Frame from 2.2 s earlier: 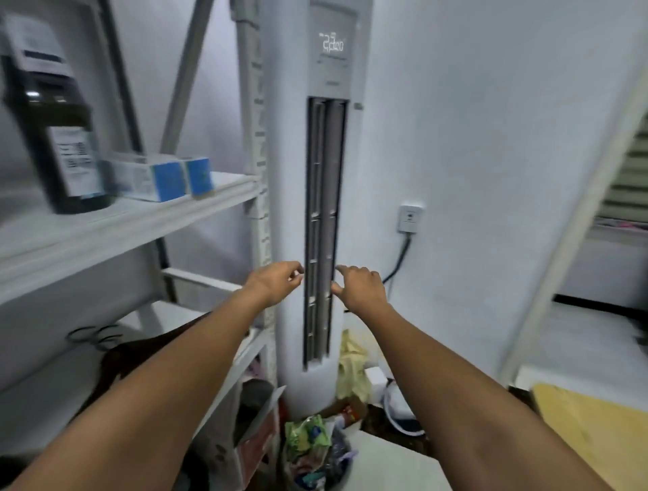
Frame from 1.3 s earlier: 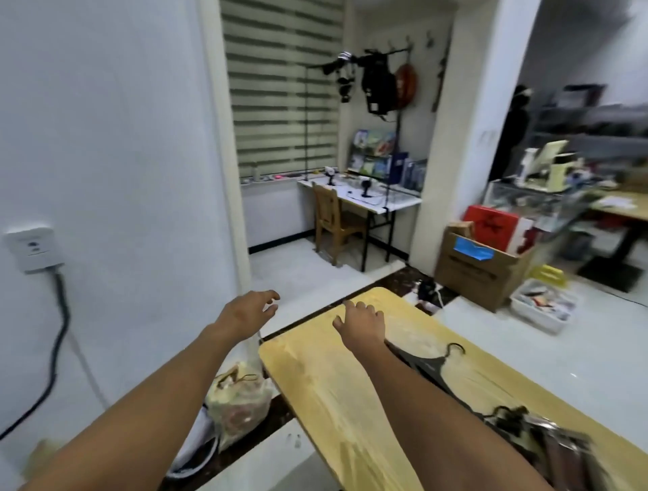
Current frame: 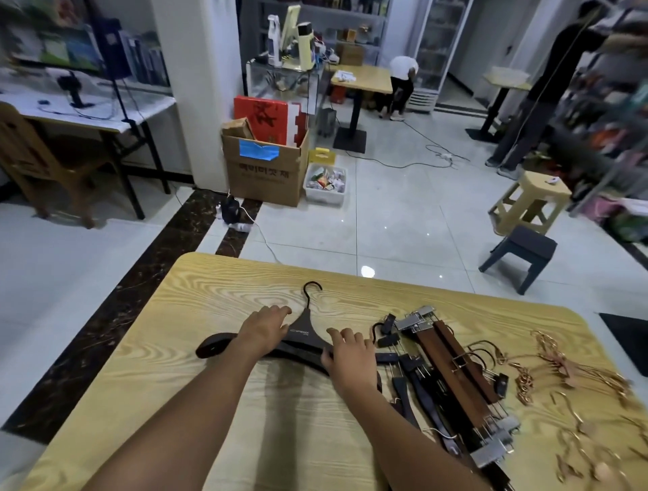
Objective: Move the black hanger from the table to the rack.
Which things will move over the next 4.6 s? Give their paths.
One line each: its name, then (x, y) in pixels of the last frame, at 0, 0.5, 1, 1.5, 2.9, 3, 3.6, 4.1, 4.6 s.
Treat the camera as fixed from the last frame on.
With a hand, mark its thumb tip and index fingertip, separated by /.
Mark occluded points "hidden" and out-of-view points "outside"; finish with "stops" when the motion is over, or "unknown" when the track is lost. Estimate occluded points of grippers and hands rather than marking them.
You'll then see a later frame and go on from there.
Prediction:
black wide-shouldered hanger: (303, 333) (309, 336) (310, 339) (314, 327) (296, 291) (297, 293) (274, 289) (278, 259) (283, 263)
black wide-shouldered hanger: (322, 365) (322, 365) (322, 365) (322, 365) (354, 372) (352, 370) (343, 359) (340, 353) (316, 357)
left hand: (286, 321)/(288, 306) (314, 343)/(315, 315) (306, 347)/(311, 325) (312, 334)/(316, 312) (311, 292)/(301, 285) (315, 306)/(304, 288) (292, 308)/(282, 278) (299, 278)/(289, 250) (303, 281)/(294, 251)
right hand: (326, 344)/(330, 326) (332, 328)/(337, 311) (330, 351)/(339, 333) (347, 350)/(350, 335) (368, 398)/(376, 388) (371, 392)/(375, 382) (361, 399)/(359, 378) (363, 386)/(360, 372) (358, 374)/(345, 353)

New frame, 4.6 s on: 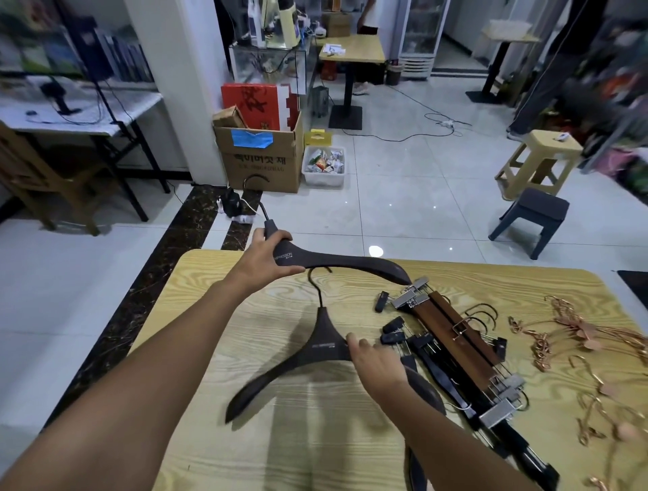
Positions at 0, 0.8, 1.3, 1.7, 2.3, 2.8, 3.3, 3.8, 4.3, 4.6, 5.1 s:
black wide-shouldered hanger: (281, 251) (180, 251) outside outside hidden hidden hidden hidden hidden hidden hidden
black wide-shouldered hanger: (325, 342) (272, 372) (267, 334) (176, 408) hidden hidden hidden hidden hidden hidden hidden
left hand: (304, 267)/(292, 238) (199, 270)/(187, 234) outside outside unknown
right hand: (370, 356)/(355, 336) (290, 386)/(310, 363) (286, 346)/(304, 320) (231, 437)/(232, 353) unknown

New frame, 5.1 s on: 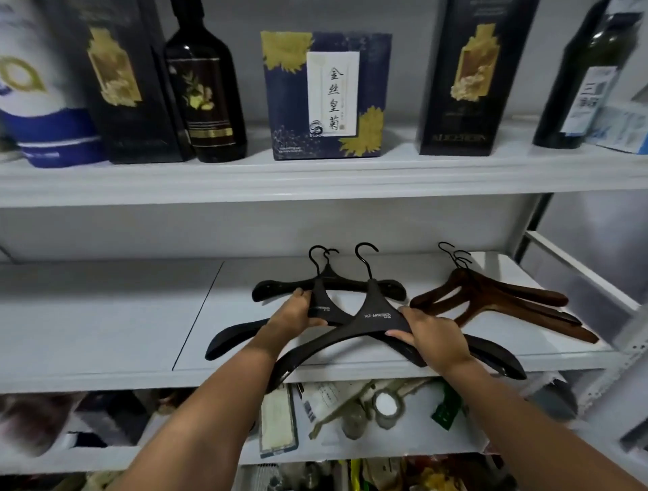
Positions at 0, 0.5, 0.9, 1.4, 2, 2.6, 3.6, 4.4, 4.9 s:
black wide-shouldered hanger: (321, 307) (310, 278) (310, 269) (310, 269) (310, 268) (302, 264) (311, 271) (316, 265) (319, 272)
black wide-shouldered hanger: (376, 313) (368, 302) (363, 295) (360, 297) (347, 300) (325, 312) (332, 309) (334, 305) (335, 312)
left hand: (326, 324)/(313, 297) (328, 304)/(316, 284) (330, 295)/(316, 274) (330, 297)/(318, 273) (311, 276)/(307, 268) (296, 316)/(294, 286) (311, 316)/(302, 288) (319, 311)/(304, 288) (314, 312)/(305, 291)
right hand: (384, 329)/(408, 320) (371, 297)/(391, 306) (365, 289)/(384, 297) (362, 291)/(380, 298) (349, 299)/(365, 295) (328, 337)/(348, 322) (337, 311)/(365, 314) (339, 308)/(364, 279) (344, 305)/(369, 310)

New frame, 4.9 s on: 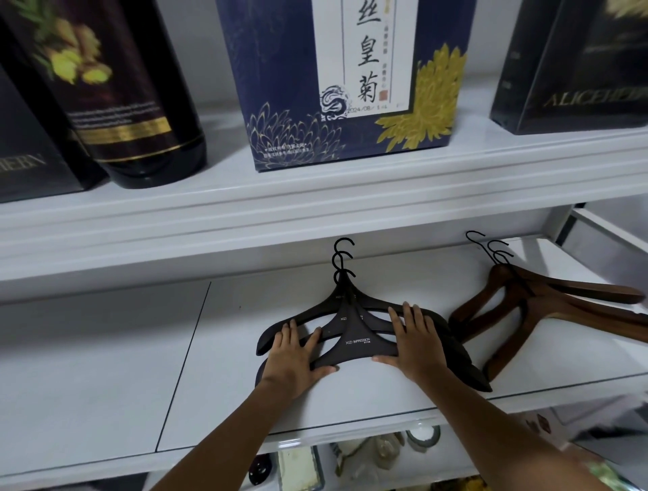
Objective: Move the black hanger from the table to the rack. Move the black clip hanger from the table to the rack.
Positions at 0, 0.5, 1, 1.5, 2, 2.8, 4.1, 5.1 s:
black wide-shouldered hanger: (343, 321) (344, 326) (375, 347) (375, 347) hidden hidden hidden hidden
left hand: (336, 363)/(317, 320) (337, 342)/(315, 316) (334, 335)/(319, 306) (400, 299)/(401, 270) outside unknown
right hand: (370, 336)/(397, 331) (366, 344)/(387, 318) (377, 331)/(383, 300) (432, 308)/(443, 283) outside unknown

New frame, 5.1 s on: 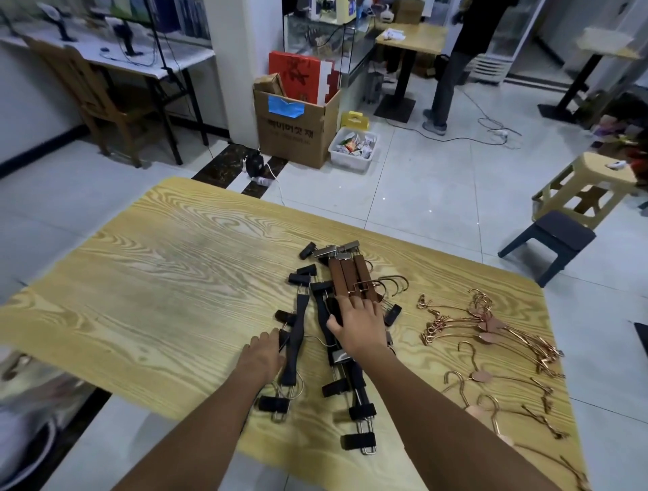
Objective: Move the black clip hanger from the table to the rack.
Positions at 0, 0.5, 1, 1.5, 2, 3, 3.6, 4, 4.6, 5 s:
black clip hanger: (277, 347) (274, 344) (219, 376) (197, 318) (199, 337) (189, 333) (164, 328) (117, 322) outside outside
black clip hanger: (296, 339) (296, 339) (296, 339) (285, 333) (285, 332) (293, 332) (269, 322) (240, 287) (136, 263) outside
left hand: (283, 353)/(274, 329) (267, 355)/(269, 324) (227, 342)/(235, 325) (191, 300)/(181, 293) (204, 327)/(191, 314) (185, 333)/(205, 322) (164, 327)/(182, 318) (132, 318)/(147, 302) outside outside
right hand: (331, 313)/(340, 295) (326, 319)/(332, 300) (301, 316)/(308, 300) (276, 315)/(283, 297) (273, 317)/(278, 299) (277, 327)/(301, 327) (256, 314)/(267, 312) (211, 283)/(231, 280) (83, 279)/(128, 255) outside

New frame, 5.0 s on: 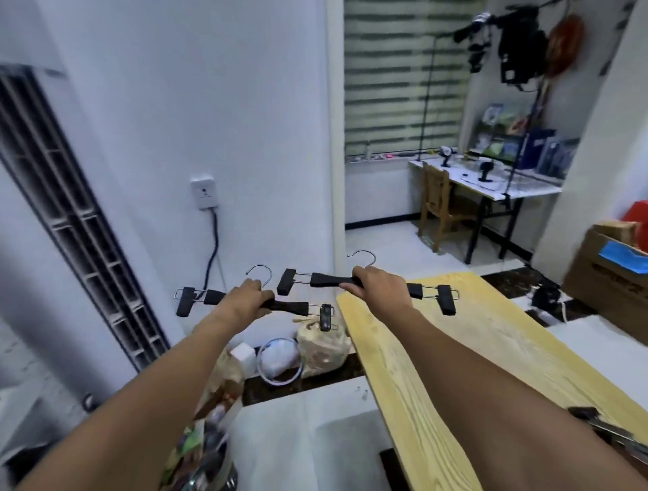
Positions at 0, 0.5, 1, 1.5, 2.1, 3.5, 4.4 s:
black clip hanger: (257, 302) (94, 363) outside hidden hidden hidden hidden
black clip hanger: (367, 284) (216, 312) outside outside hidden hidden hidden
left hand: (269, 307)/(269, 297) (111, 369)/(98, 355) outside unknown
right hand: (341, 282)/(361, 280) (180, 319)/(210, 310) outside unknown

